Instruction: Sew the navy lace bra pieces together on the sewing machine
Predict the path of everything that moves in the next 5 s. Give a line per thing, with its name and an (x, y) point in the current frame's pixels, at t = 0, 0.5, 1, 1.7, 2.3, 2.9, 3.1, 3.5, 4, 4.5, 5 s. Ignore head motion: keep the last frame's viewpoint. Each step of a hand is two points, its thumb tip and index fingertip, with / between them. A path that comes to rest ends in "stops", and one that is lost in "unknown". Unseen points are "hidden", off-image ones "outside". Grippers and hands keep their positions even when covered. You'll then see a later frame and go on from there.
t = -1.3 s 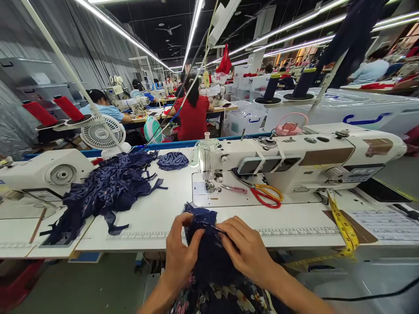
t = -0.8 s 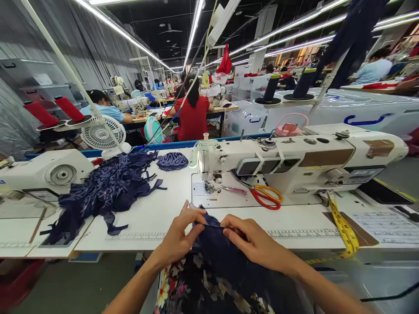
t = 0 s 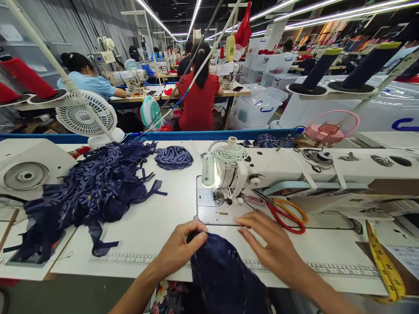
navy lace bra: (223, 272) (220, 273) (227, 275) (201, 265) (192, 265) (188, 269) (187, 268) (148, 220) (166, 212) (174, 205) (180, 207)
pink-handled seam ripper: (251, 206) (251, 223) (239, 223) (223, 223) (254, 201) (254, 200) (254, 200) (254, 200) (254, 200) (254, 200) hidden
left hand: (207, 232)/(207, 240) (219, 240)/(217, 242) (222, 243)/(222, 246) (195, 223)/(199, 228) (183, 224)/(185, 228) (185, 227)/(189, 232) (182, 232)/(183, 241) (135, 197)/(142, 193) (210, 241)/(206, 231) (207, 233)/(208, 214) (217, 233)/(215, 215)
right hand: (244, 227)/(237, 221) (227, 239)/(223, 244) (239, 229)/(237, 242) (248, 227)/(238, 219) (265, 218)/(254, 210) (203, 237)/(202, 243) (211, 241)/(209, 248) (163, 191)/(160, 191) (212, 212)/(207, 213) (231, 206)/(219, 206) (226, 205)/(216, 205)

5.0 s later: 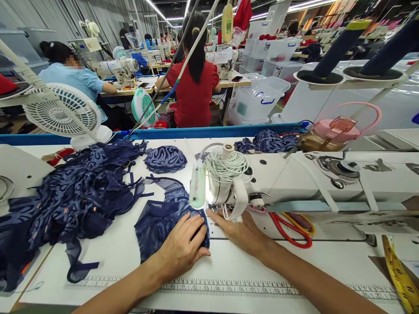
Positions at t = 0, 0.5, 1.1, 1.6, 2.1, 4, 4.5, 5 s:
navy lace bra: (169, 220) (171, 220) (171, 222) (173, 231) (173, 237) hidden hidden (207, 254)
left hand: (211, 251)/(209, 228) (211, 253)/(209, 226) (211, 251)/(208, 227) (202, 212)/(200, 209) (198, 211)/(199, 209) unknown
right hand: (222, 217)/(210, 216) (223, 231)/(210, 224) (218, 216)/(207, 213) (218, 227)/(217, 229) (219, 233)/(222, 235) unknown

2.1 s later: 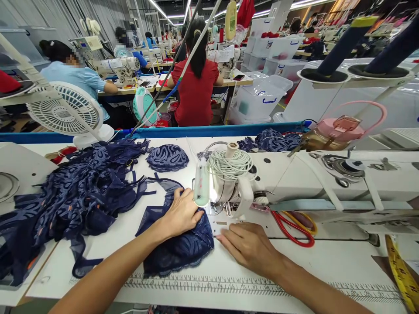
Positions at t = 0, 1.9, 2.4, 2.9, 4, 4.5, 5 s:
navy lace bra: (175, 234) hidden hidden (210, 251) (187, 247) (187, 241) (188, 237)

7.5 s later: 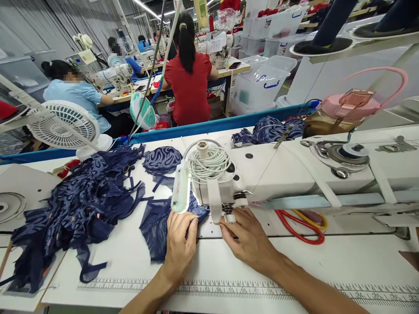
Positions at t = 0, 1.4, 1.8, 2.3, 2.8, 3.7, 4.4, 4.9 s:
navy lace bra: (170, 222) (176, 222) (176, 223) (174, 218) (171, 208) (168, 203) (166, 202) (164, 200)
left hand: (194, 221)/(200, 223) (217, 244)/(217, 235) (205, 233)/(211, 224) (202, 223)/(211, 218) (203, 221)/(209, 220) (198, 224)/(207, 218) (197, 222)/(207, 216) (197, 220)/(206, 217)
right hand: (227, 222)/(228, 234) (224, 235)/(216, 240) (228, 237)/(211, 236) (226, 232)/(208, 223) (226, 223)/(217, 228) (225, 226)/(211, 216) (225, 223)/(209, 213) (224, 224)/(214, 219)

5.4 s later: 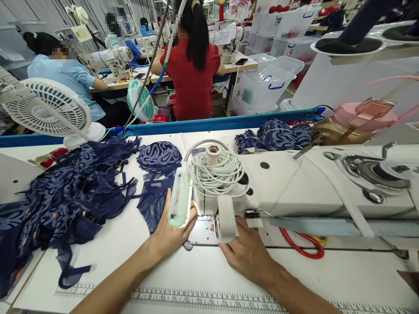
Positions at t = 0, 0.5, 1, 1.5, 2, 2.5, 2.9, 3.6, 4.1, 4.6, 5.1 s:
navy lace bra: (157, 196) (150, 210) (152, 222) (165, 275) (215, 305) (212, 271) (211, 268) (208, 265) (209, 263) (207, 258) (206, 252)
left hand: (194, 218)/(201, 215) (181, 236)/(188, 225) (179, 238)/(180, 244) (177, 284)/(179, 298) (170, 289)/(174, 278) (216, 309)/(222, 279) (212, 297)/(219, 273) (215, 302)/(219, 272) (211, 279)/(214, 256) (207, 280)/(214, 262) (218, 292)/(217, 258)
right hand: (226, 232)/(220, 240) (240, 217)/(233, 217) (228, 228)/(219, 229) (188, 291)/(187, 293) (254, 284)/(252, 282) (239, 265)/(227, 261) (214, 241)/(214, 246) (220, 239)/(213, 239) (222, 261)/(211, 254) (226, 249)/(204, 238) (226, 241)/(205, 231)

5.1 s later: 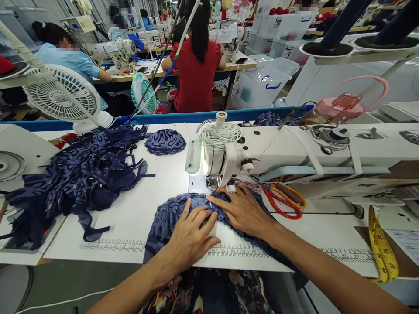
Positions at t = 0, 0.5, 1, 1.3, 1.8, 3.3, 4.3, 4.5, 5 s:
left hand: (219, 239)/(218, 216) (210, 223)/(217, 213) (199, 218)/(213, 211) (202, 222)/(214, 212) (208, 229)/(215, 211) (206, 220)/(212, 207) (203, 198)/(204, 189) (200, 197)/(203, 188) (200, 197)/(203, 188)
right hand: (226, 205)/(208, 198) (229, 204)/(214, 194) (230, 205)/(208, 198) (234, 205)/(209, 196) (230, 204)/(214, 195) (233, 194)/(232, 195) (258, 188)/(248, 182) (241, 198)/(239, 199) (219, 199)/(225, 206)

